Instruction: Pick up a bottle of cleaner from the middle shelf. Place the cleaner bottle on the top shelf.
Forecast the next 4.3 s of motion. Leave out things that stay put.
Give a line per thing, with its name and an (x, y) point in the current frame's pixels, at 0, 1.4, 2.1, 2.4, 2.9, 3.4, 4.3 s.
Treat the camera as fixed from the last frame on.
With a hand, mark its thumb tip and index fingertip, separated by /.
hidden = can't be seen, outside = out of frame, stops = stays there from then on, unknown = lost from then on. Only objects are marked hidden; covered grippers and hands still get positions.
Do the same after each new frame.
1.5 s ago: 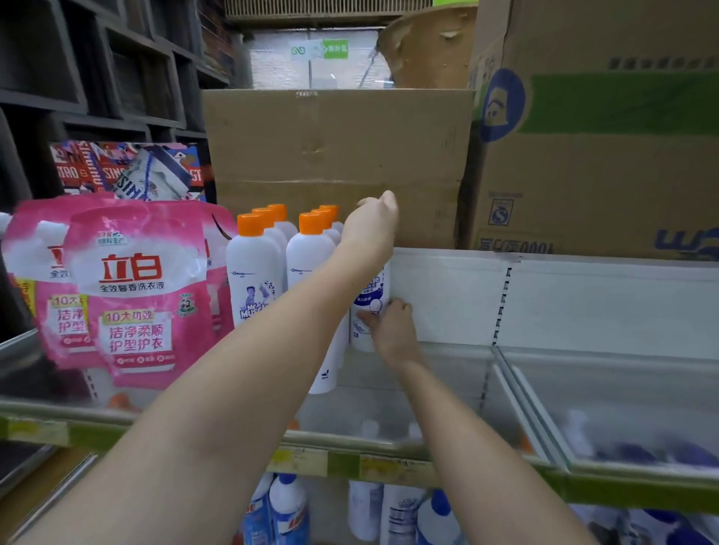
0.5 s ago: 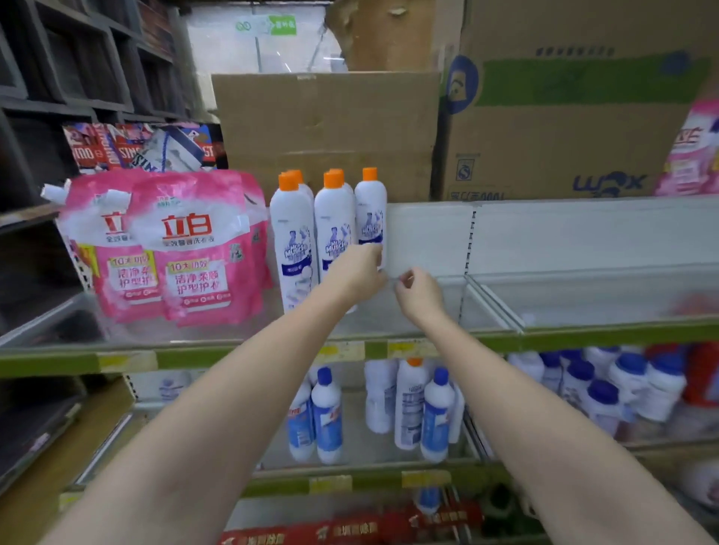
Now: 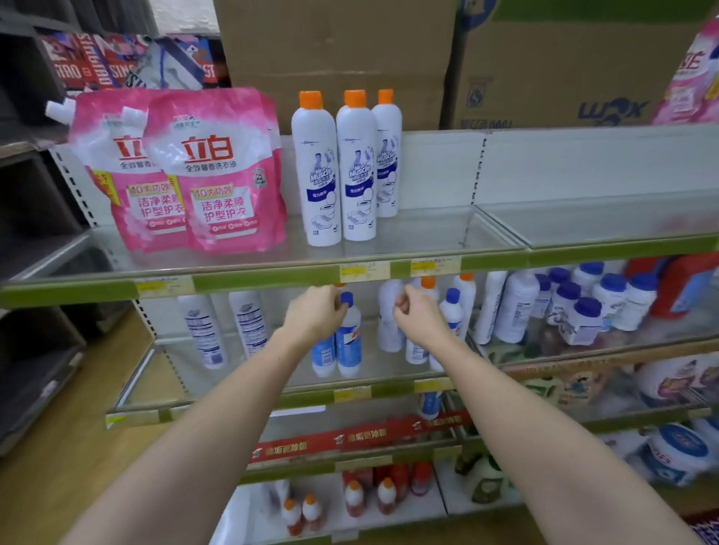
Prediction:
white cleaner bottle with orange cap: (418, 342) (396, 332) (359, 409) (351, 429) (336, 418) (317, 374) (397, 178)
left hand: (339, 303)/(330, 313) (409, 311)/(395, 304) (346, 358)/(338, 363) (333, 372)/(315, 382) (340, 376)/(318, 380) (313, 329)/(318, 335) (411, 129)/(391, 116)
right hand: (399, 310)/(400, 309) (427, 346)/(429, 345) (364, 437)/(362, 421) (348, 459)/(351, 441) (322, 462)/(347, 438) (312, 413)/(320, 391) (391, 209)/(399, 203)

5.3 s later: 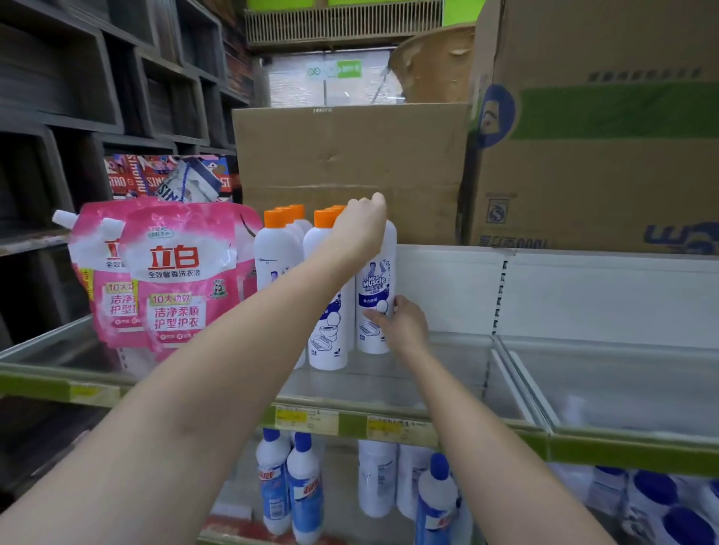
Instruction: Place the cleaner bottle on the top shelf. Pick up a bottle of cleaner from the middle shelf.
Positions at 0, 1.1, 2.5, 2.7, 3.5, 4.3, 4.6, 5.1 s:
white cleaner bottle with orange cap: (504, 499) (504, 499) (528, 476) (524, 472) (536, 527) outside outside outside
left hand: (361, 236)/(370, 214) (405, 331)/(403, 327) (534, 502)/(519, 481) (534, 490)/(510, 477) (533, 522)/(521, 504) outside outside outside
right hand: (366, 310)/(385, 315) (451, 367)/(448, 371) (544, 538)/(535, 503) (535, 532)/(530, 498) outside/(516, 527) outside outside outside

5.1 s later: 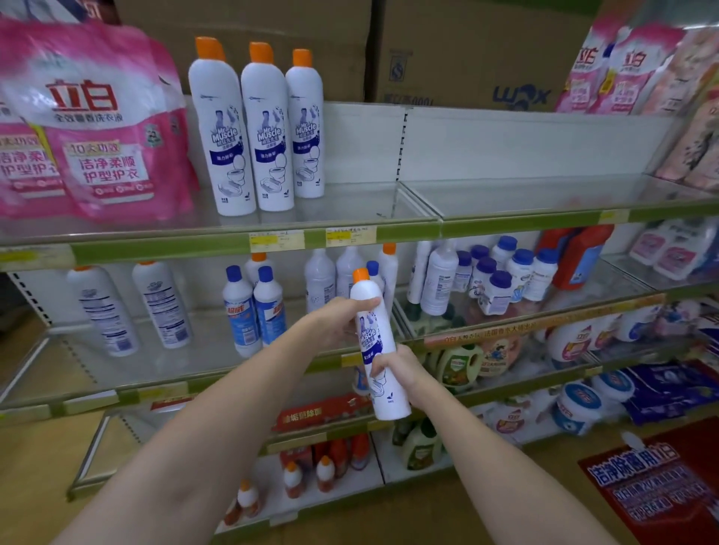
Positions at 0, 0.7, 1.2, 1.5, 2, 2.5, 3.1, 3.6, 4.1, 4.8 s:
white cleaner bottle with orange cap: (380, 348) (381, 216) (330, 124) (327, 143) (313, 139) (311, 143) (309, 131) stops
left hand: (382, 302)/(373, 314) (422, 160)/(399, 157) (365, 51)/(318, 51) (344, 90)/(313, 73) (322, 108)/(312, 54) (319, 100)/(306, 64) (352, 150)/(350, 145) (419, 275)/(413, 275) (431, 288)/(427, 294) (389, 320)/(391, 320)
right hand: (374, 377)/(367, 361) (357, 248)/(363, 229) (320, 154)/(331, 148) (318, 165)/(337, 162) (310, 160)/(327, 153) (311, 168)/(324, 160) (378, 186)/(374, 199) (456, 277)/(452, 288) (450, 294)/(448, 293) (383, 296)/(382, 291)

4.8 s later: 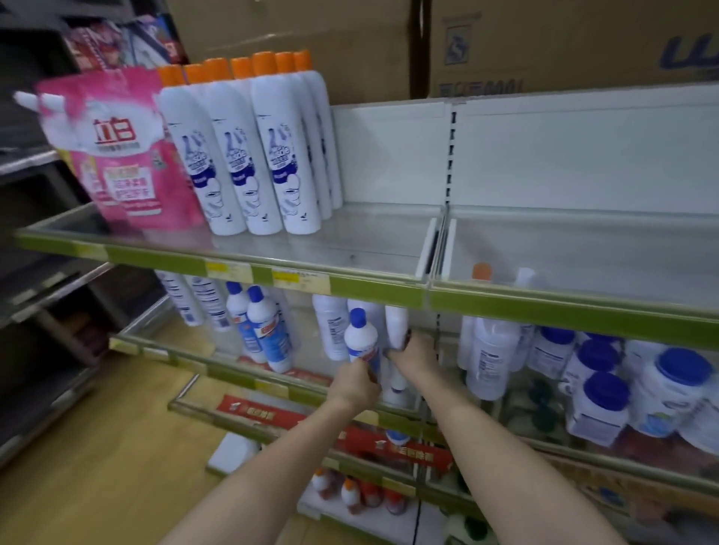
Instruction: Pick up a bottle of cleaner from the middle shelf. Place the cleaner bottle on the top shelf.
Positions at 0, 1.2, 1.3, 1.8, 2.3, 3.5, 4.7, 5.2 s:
white cleaner bottle with orange cap: (395, 343) (362, 449) (354, 464) (322, 481) (313, 461) (256, 391) (335, 160) (356, 139)
left hand: (374, 386)/(370, 388) (345, 454)/(364, 437) (339, 473)/(365, 452) (313, 510)/(327, 494) (308, 540)/(331, 456) (266, 426)/(284, 400) (363, 201)/(348, 173) (374, 182)/(357, 171)
right hand: (381, 352)/(389, 344) (366, 461)/(372, 440) (358, 476)/(366, 453) (354, 433)/(363, 444) (324, 410)/(361, 425) (256, 341)/(302, 334) (318, 133)/(344, 104) (345, 144)/(363, 134)

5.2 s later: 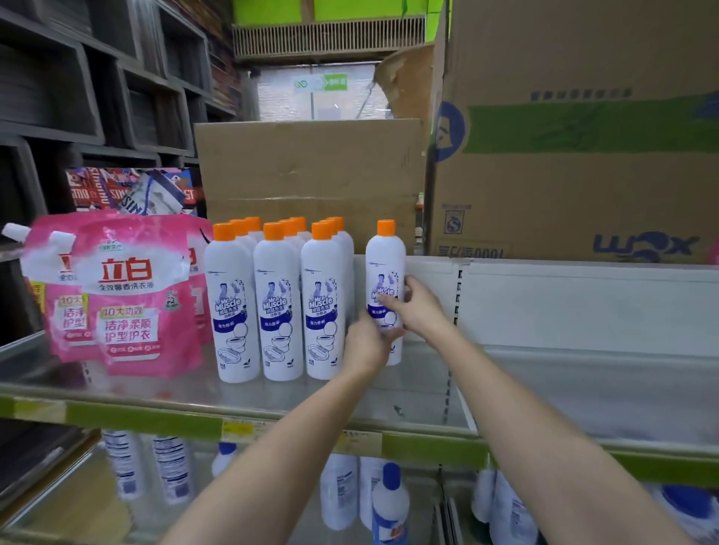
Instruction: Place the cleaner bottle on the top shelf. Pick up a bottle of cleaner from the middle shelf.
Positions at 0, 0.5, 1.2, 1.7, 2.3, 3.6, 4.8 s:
white cleaner bottle with orange cap: (484, 492) (484, 492) (484, 492) (484, 492) (484, 492) (498, 475) outside
left hand: (402, 328)/(380, 315) (384, 320)/(362, 316) (382, 348)/(376, 337) (367, 422)/(363, 429) outside (498, 466)/(482, 455) outside/(437, 535)
right hand: (378, 295)/(390, 285) (372, 286)/(383, 278) (403, 321)/(404, 319) (418, 407)/(416, 408) outside (504, 539)/(498, 498) outside

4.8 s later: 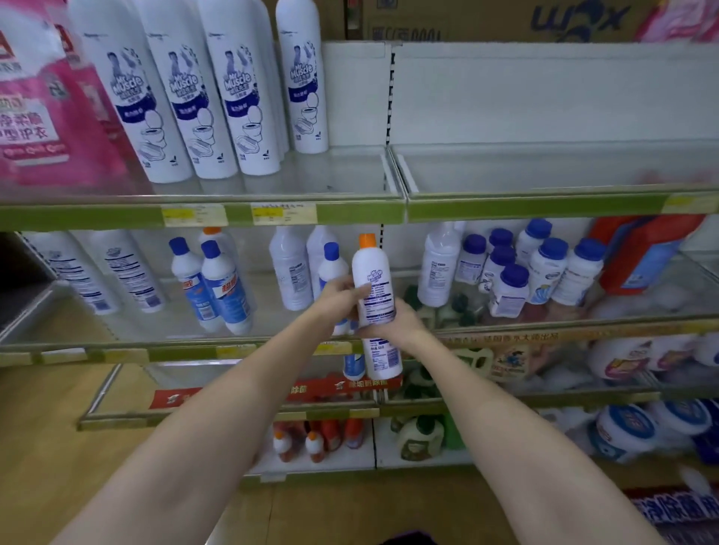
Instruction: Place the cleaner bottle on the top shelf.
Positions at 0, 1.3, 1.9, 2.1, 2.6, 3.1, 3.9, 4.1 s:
white cleaner bottle with orange cap: (376, 309) (229, 331) (227, 272) (221, 220) (255, 79) (298, 88) (300, 80) (301, 79)
left hand: (371, 288)/(369, 285) (226, 276)/(224, 284) (231, 213)/(222, 216) (234, 168)/(219, 155) outside (307, 18)/outside (283, 29)/outside (285, 32)/outside
right hand: (356, 334)/(367, 307) (233, 373)/(250, 338) (230, 316)/(247, 279) (217, 267)/(244, 232) (224, 140)/(276, 115) (275, 143)/(316, 124) (285, 136)/(319, 122) (285, 134)/(321, 122)

